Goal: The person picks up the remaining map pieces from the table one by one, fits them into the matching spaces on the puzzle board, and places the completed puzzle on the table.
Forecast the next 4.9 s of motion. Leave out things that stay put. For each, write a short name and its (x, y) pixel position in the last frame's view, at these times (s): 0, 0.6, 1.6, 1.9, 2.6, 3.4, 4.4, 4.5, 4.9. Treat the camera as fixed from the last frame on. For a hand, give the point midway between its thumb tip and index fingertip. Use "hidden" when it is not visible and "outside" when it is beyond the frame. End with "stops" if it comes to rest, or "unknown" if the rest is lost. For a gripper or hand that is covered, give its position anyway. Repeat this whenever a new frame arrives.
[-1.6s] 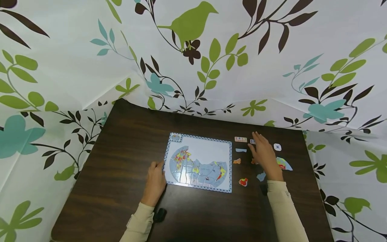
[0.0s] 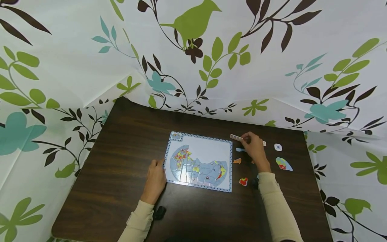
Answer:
short title puzzle piece with orange lettering: (236, 138) (214, 135) (191, 139) stops
right hand: (241, 139) (218, 135) (194, 139) (193, 139) (197, 137) (229, 128) (265, 141) (264, 142) (264, 145)

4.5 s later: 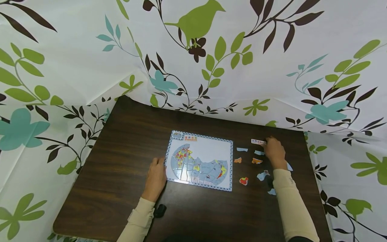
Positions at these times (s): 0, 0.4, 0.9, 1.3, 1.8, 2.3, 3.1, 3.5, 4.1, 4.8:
long white puzzle piece with text: (259, 143) (258, 142) (256, 140) (248, 134) (231, 132) (214, 135) (206, 141) stops
right hand: (265, 142) (265, 145) (264, 143) (254, 137) (237, 134) (218, 136) (211, 142) (212, 142) (233, 136) (272, 139)

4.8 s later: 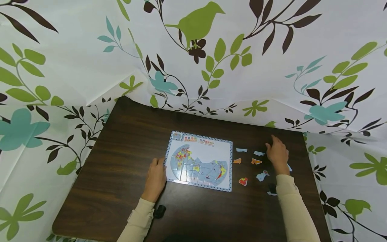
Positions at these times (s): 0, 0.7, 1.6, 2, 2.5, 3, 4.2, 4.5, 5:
small white compass puzzle piece: (278, 148) (277, 148) (277, 147) (273, 147) (259, 144) (242, 143) (227, 145) stops
right hand: (271, 140) (282, 148) (280, 148) (277, 147) (263, 144) (245, 144) (228, 146) stops

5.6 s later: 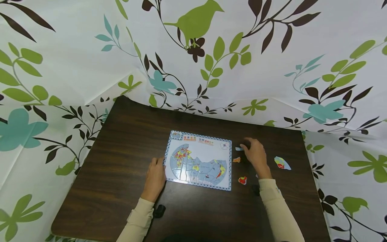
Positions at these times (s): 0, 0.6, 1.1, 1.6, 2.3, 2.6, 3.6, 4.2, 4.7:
large multicolored map puzzle piece: (282, 163) (282, 163) (282, 163) (281, 163) (280, 163) (277, 162) (251, 150) (230, 147) (221, 148)
right hand: (243, 142) (271, 152) (285, 161) (284, 163) (284, 165) (281, 163) (252, 148) (233, 145) (223, 147)

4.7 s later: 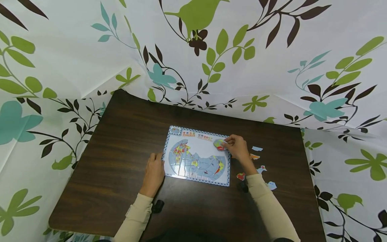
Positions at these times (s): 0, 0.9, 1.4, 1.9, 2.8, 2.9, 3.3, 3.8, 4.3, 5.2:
right hand: (223, 143) (218, 149) (217, 150) (218, 149) (217, 148) (217, 149) (217, 148) (217, 148) (220, 148) (248, 148)

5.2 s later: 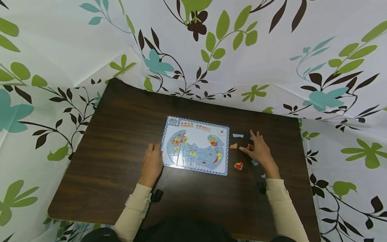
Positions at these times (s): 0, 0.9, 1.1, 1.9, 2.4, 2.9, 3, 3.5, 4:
right hand: (246, 139) (259, 140) (261, 137) unknown

